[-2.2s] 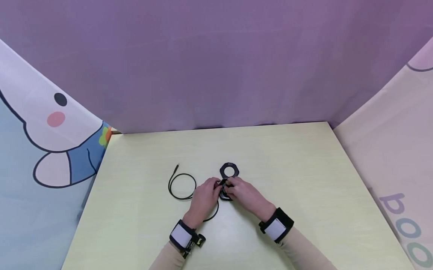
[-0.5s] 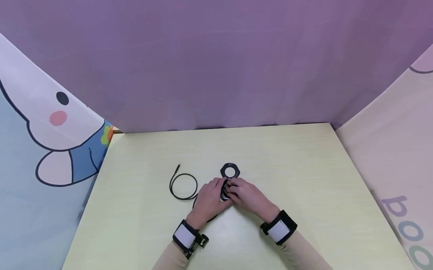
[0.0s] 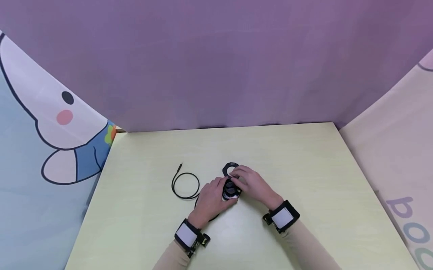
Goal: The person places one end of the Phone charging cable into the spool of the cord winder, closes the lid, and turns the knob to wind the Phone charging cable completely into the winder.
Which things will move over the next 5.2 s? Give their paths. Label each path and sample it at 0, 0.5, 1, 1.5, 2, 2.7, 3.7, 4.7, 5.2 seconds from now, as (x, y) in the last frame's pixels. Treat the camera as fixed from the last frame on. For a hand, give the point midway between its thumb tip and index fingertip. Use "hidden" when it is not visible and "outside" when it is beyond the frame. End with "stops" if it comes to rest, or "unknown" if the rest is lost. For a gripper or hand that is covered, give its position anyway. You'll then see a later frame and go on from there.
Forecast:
right hand: (230, 178) (233, 168) (231, 164) (231, 162) (232, 158) (232, 173) (232, 197) stops

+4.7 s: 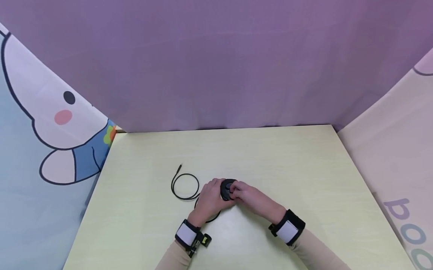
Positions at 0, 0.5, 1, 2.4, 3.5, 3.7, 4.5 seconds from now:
right hand: (229, 196) (229, 197) (230, 200) (234, 189) (232, 190) (232, 190) (237, 192)

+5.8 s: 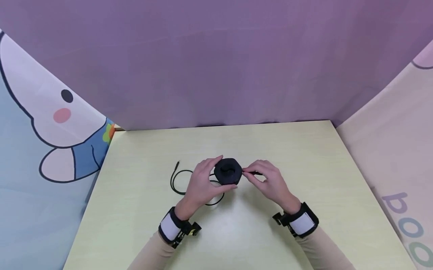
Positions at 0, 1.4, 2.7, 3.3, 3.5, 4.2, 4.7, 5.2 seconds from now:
black hexagonal cord winder: (228, 172) (223, 170) (218, 170) (223, 171) stops
black phone charging cable: (184, 193) (245, 167) (246, 162) (245, 168) (244, 170) (210, 178) (242, 171) (244, 168)
left hand: (228, 172) (222, 172) (217, 171) (223, 172) (224, 173) stops
right hand: (242, 174) (254, 167) (274, 161) (255, 169) (248, 171) (239, 174) (243, 172) (249, 169)

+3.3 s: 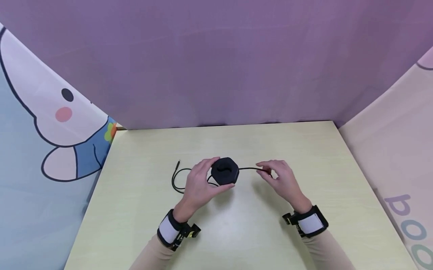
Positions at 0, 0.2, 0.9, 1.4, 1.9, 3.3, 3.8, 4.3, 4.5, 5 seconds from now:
black hexagonal cord winder: (225, 171) (226, 173) (227, 174) (229, 173) (228, 172) (217, 172) (219, 173) (219, 177) (219, 177) hidden
black phone charging cable: (247, 168) (246, 170) (212, 178) (244, 172) (246, 169) (248, 164) (250, 163) (250, 167) (250, 165) hidden
right hand: (257, 169) (250, 171) (241, 175) (245, 172) (250, 169) (275, 161) (279, 160) (282, 163) (280, 163) unknown

